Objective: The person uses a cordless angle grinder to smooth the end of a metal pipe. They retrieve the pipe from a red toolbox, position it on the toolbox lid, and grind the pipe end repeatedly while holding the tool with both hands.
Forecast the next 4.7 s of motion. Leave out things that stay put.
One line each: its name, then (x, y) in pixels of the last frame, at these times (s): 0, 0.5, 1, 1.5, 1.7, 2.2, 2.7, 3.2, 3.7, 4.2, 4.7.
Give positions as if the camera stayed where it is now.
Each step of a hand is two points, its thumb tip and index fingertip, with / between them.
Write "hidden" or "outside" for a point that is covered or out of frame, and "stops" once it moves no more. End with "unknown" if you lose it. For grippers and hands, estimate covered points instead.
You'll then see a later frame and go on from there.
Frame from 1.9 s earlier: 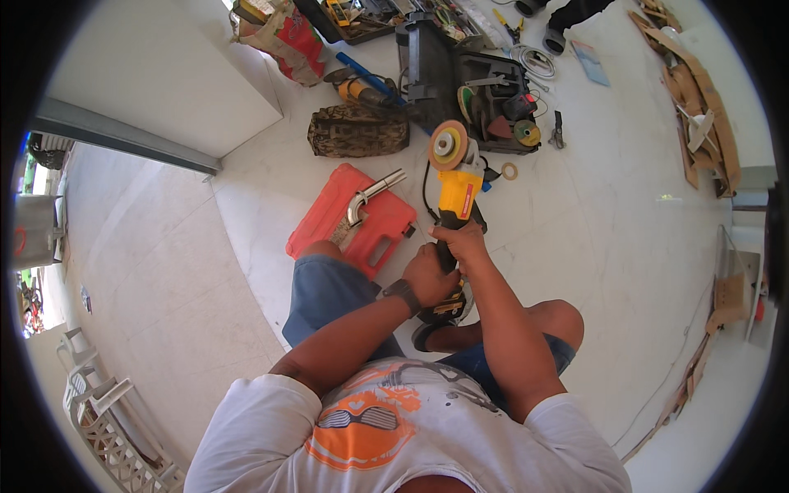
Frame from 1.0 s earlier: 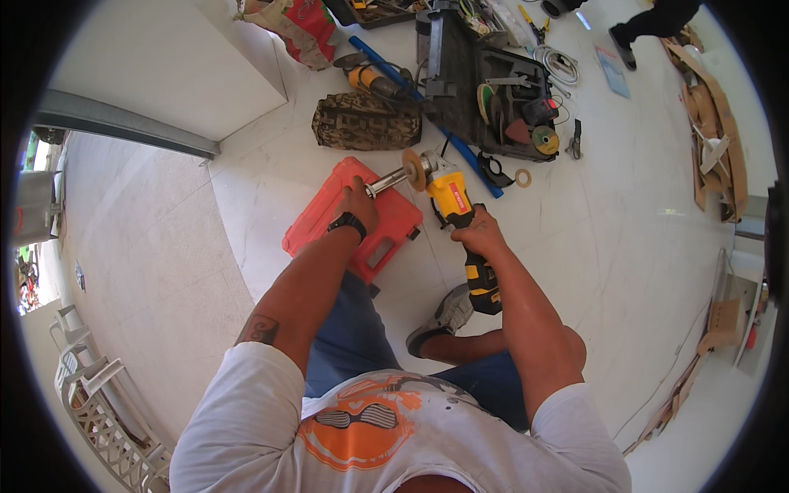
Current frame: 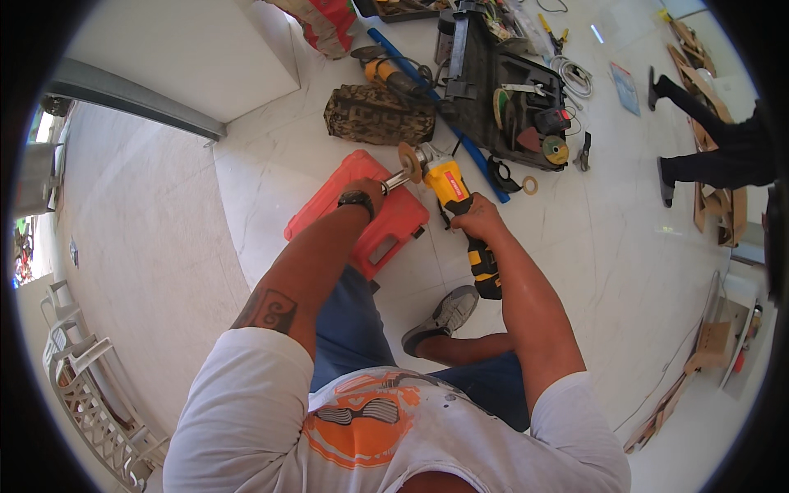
yellow and black cordless angle grinder: (461, 207) (462, 205) (463, 204) (462, 203) (463, 205) (467, 210) (469, 210) (468, 208) (469, 212) (483, 220) (510, 204)
bent chrome metal pipe: (388, 185) (390, 185) (390, 184) (390, 184) (390, 185) (391, 184) (391, 184) (391, 183) (391, 183) (381, 193) (385, 205)
left hand: (376, 200)/(371, 194) (374, 200)/(370, 194) (374, 194)/(371, 195) (376, 194)/(372, 195) (377, 195)/(373, 195) (377, 194)/(375, 194) (377, 193)/(376, 194) (378, 193)/(377, 193) (378, 192)/(376, 194) (371, 209)/(350, 191) (483, 281)/(472, 235)
right hand: (453, 223)/(468, 208) (454, 222)/(468, 206) (455, 221)/(469, 205) (455, 222)/(469, 204) (456, 222)/(469, 205) (462, 225)/(474, 208) (462, 228)/(474, 211) (463, 224)/(474, 208) (466, 227)/(475, 212) (463, 228)/(478, 215) (493, 204)/(527, 192)

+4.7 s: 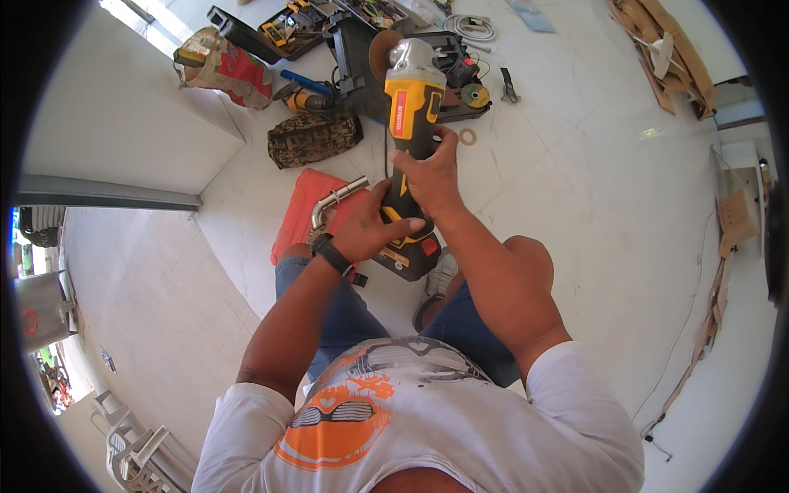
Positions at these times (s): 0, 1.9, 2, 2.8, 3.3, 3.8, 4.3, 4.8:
yellow and black cordless angle grinder: (413, 148) (379, 185) (379, 184) (402, 177) (425, 182) (428, 199) (418, 196) (416, 185)
left hand: (415, 219)/(401, 190) (419, 234)/(413, 209) (420, 233)/(414, 208) (413, 212)/(394, 187) (433, 244)/(417, 233) (338, 213)/(324, 208) stops
right hand: (395, 153)/(429, 133) (376, 174)/(376, 167) (378, 171)/(377, 166) (377, 185)/(398, 164) (407, 192)/(421, 180) (414, 212)/(427, 200) (408, 210)/(422, 194) (411, 199)/(423, 179)

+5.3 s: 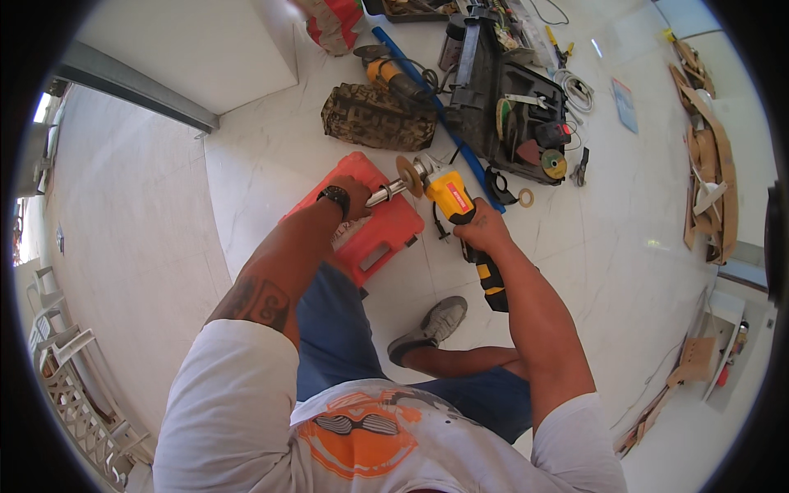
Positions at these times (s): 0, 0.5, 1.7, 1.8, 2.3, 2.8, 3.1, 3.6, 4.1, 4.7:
yellow and black cordless angle grinder: (465, 218) (461, 212) (461, 210) (461, 210) (462, 212) (462, 213) (465, 216) (471, 234) (523, 250) (509, 237)
bent chrome metal pipe: (378, 196) (379, 196) (378, 196) (378, 196) (378, 196) (378, 196) (378, 196) (380, 196) (382, 197) (415, 242)
left hand: (369, 216)/(360, 202) (368, 214)/(361, 201) (369, 215)/(360, 200) (369, 215)/(360, 201) (369, 214)/(361, 202) (369, 214)/(362, 202) (368, 215)/(363, 201) (368, 217)/(355, 204) (384, 224)/(371, 195) (464, 322)/(464, 263)

